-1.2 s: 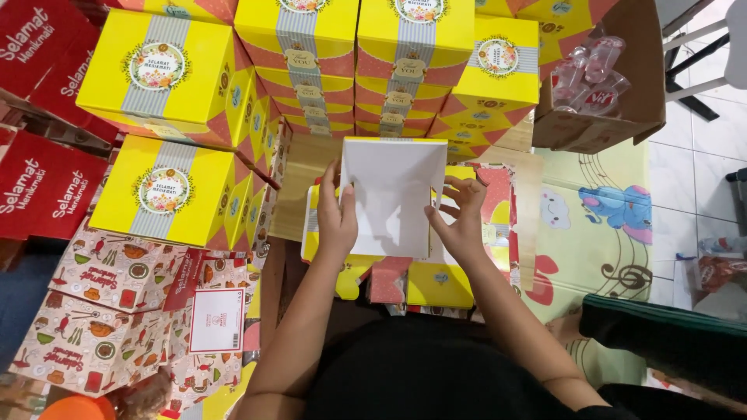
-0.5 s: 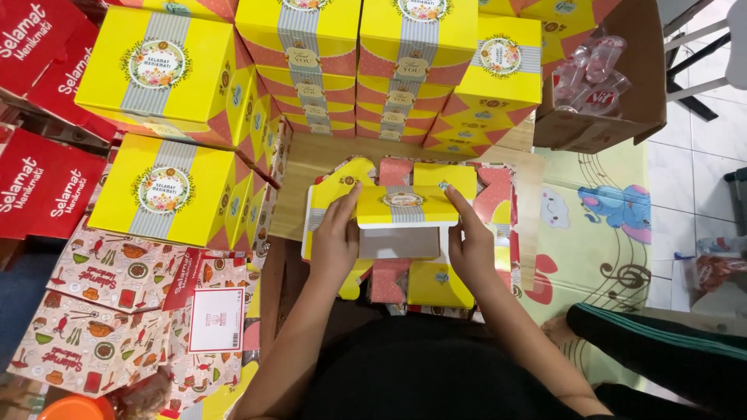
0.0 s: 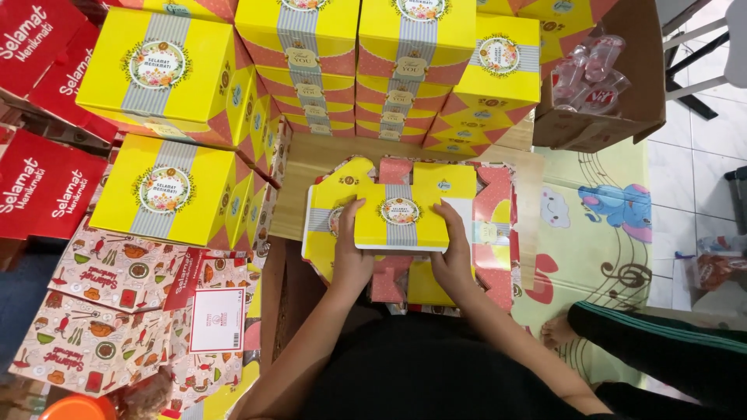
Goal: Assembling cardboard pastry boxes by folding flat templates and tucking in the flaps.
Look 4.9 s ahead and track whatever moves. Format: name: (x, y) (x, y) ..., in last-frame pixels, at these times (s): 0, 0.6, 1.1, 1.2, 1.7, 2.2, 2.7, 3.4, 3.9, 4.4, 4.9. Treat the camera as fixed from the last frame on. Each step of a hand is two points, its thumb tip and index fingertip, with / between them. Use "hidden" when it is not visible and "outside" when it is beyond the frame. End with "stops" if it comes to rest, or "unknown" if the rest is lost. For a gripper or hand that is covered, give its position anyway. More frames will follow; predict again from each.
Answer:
yellow pastry box with striped band and floral label: (400, 218) (399, 201) (397, 204) (399, 203) (396, 196) (397, 196) (395, 195) (393, 201) (124, 217) (126, 186) (129, 178)
left hand: (372, 238)/(364, 199) (357, 216)/(367, 185) (347, 225)/(345, 194) (367, 240)/(353, 210) (361, 231)/(359, 214) (363, 227)/(365, 217) (361, 228)/(363, 216) (374, 232)/(334, 197) (109, 280)/(21, 279) (136, 276)/(14, 250) (204, 230)/(28, 236)
right hand: (436, 236)/(435, 205) (433, 207)/(431, 188) (443, 231)/(443, 207) (439, 236)/(443, 218) (434, 224)/(432, 216) (437, 222)/(436, 219) (433, 224)/(432, 222) (427, 231)/(437, 223) (435, 219)/(435, 211) (431, 223)/(425, 216) (428, 227)/(421, 219)

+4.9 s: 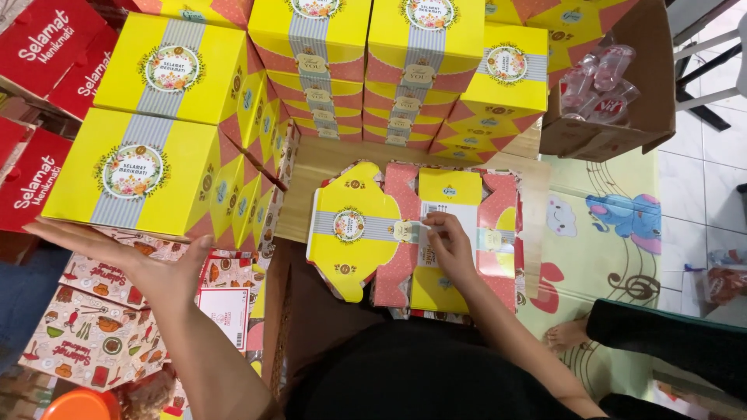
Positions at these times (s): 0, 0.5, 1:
left hand: (211, 228)/(42, 228) (207, 259)/(48, 263) (390, 238)/(375, 198)
right hand: (431, 231)/(424, 222) (441, 227)/(433, 219) (492, 225)/(516, 204)

